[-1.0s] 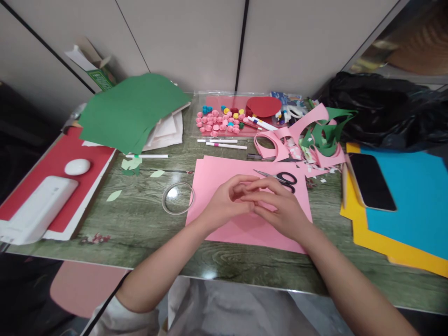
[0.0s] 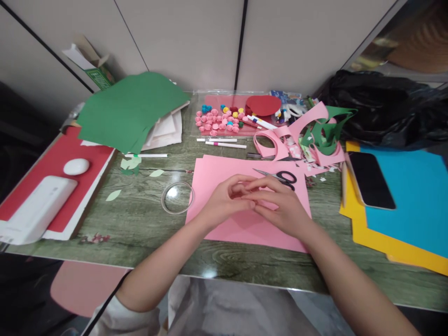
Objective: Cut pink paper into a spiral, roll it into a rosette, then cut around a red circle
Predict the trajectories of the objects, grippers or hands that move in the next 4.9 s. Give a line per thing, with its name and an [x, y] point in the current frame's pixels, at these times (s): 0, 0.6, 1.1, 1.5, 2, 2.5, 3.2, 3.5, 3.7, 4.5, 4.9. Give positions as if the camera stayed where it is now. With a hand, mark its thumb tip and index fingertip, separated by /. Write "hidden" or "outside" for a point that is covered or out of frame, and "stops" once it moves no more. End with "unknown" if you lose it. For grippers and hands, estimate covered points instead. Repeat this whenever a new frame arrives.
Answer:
pink paper spiral rosette: [246, 193] [255, 194] [249, 195] [258, 195] [248, 194] [256, 194] [251, 194] [255, 195] [261, 195] stops
left hand: [259, 204]/[258, 183] [260, 199]/[257, 181] [257, 199]/[255, 179] [262, 202]/[258, 181] [256, 201]/[256, 183] [259, 199]/[256, 181] [255, 199]/[255, 178] [255, 198]/[255, 177] [256, 196]/[254, 177] [256, 199]/[255, 177] [256, 194]/[252, 175]
right hand: [252, 202]/[243, 200] [251, 194]/[256, 197] [251, 198]/[248, 196] [251, 196]/[258, 200] [250, 201]/[243, 198] [251, 196]/[256, 198] [252, 199]/[250, 195] [253, 196]/[248, 193] [253, 193]/[253, 192] [254, 197]/[247, 193] [254, 193]/[251, 190]

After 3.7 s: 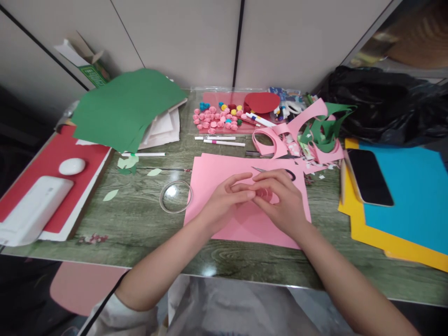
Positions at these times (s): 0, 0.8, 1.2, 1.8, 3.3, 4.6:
pink paper spiral rosette: [260, 193] [255, 192] [257, 193] [258, 193] [258, 194] [250, 200]
left hand: [254, 194]/[253, 175] [255, 197]/[253, 175] [254, 193]/[251, 173] [256, 195]/[253, 174] [256, 195]/[250, 171] [253, 204]/[255, 180]
right hand: [252, 191]/[251, 190] [252, 195]/[245, 191] [252, 191]/[249, 188] [254, 191]/[248, 189] [253, 196]/[249, 190] [252, 200]/[242, 197]

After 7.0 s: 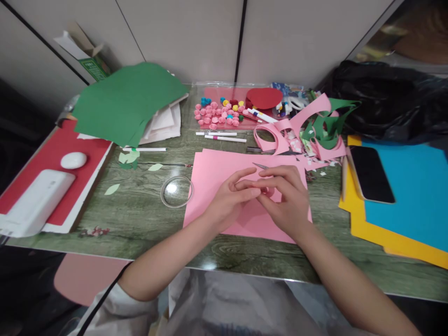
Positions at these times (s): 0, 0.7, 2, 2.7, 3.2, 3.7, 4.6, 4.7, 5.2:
pink paper spiral rosette: [264, 190] [260, 193] [264, 192] [258, 192] [258, 189] [255, 185] stops
left hand: [260, 192]/[257, 170] [260, 199]/[260, 172] [262, 196]/[260, 171] [259, 198]/[258, 171] [256, 190]/[253, 168] [254, 187]/[246, 166] stops

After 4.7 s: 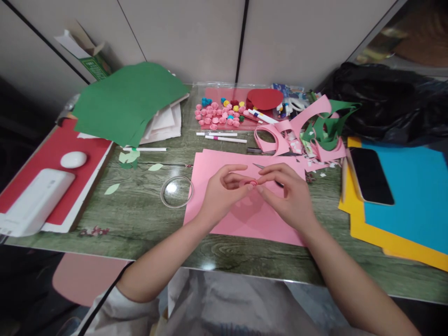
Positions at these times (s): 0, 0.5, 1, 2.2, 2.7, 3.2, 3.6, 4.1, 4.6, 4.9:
pink paper spiral rosette: [253, 184] [254, 184] [253, 185] [255, 186] [255, 186] [254, 186] [254, 191] [259, 192] [251, 189] [252, 196]
left hand: [256, 187]/[247, 169] [256, 187]/[247, 170] [255, 189]/[249, 171] [255, 190]/[248, 173] [255, 191]/[251, 173] [254, 190]/[250, 172] [255, 192]/[253, 174] [259, 193]/[257, 177] [251, 188]/[249, 171] [253, 194]/[253, 174]
right hand: [258, 186]/[257, 185] [263, 185]/[260, 185] [262, 186]/[261, 187] [261, 186]/[262, 188] [262, 186]/[262, 188] [262, 188]/[257, 186] [256, 195]/[248, 187] [256, 191]/[258, 190] [254, 193]/[251, 186] [255, 197]/[249, 191]

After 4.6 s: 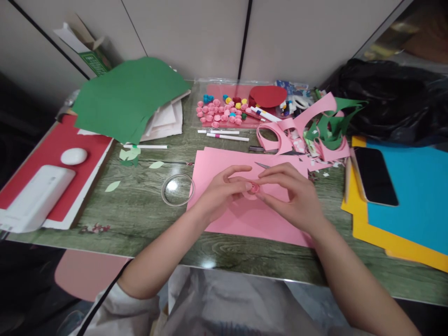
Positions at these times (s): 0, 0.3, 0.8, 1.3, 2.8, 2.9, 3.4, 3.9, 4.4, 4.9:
pink paper spiral rosette: [254, 189] [255, 195] [260, 188] [255, 199] [257, 198] [259, 197] [258, 189] [254, 199] [255, 196] [257, 190]
left hand: [254, 187]/[252, 170] [256, 193]/[256, 173] [257, 190]/[254, 172] [256, 201]/[257, 181] [257, 198]/[257, 180] [258, 196]/[257, 179] [257, 191]/[256, 174] [256, 202]/[259, 183] [257, 197]/[256, 178] [256, 192]/[255, 172]
right hand: [257, 192]/[254, 185] [257, 196]/[251, 190] [257, 190]/[255, 184] [256, 201]/[250, 195] [256, 200]/[253, 197] [257, 197]/[254, 196] [259, 188]/[258, 186] [258, 198]/[252, 195] [259, 196]/[254, 195] [259, 191]/[257, 189]

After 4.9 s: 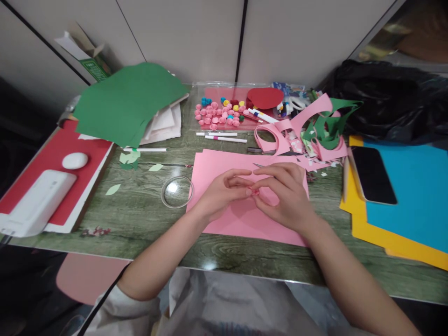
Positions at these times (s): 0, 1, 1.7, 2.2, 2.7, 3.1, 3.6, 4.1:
left hand: [254, 193]/[253, 174] [253, 190]/[252, 172] [250, 188]/[250, 169] [251, 189]/[252, 172] [248, 186]/[249, 170] [249, 185]/[249, 171] [249, 187]/[249, 171] [257, 193]/[254, 174]

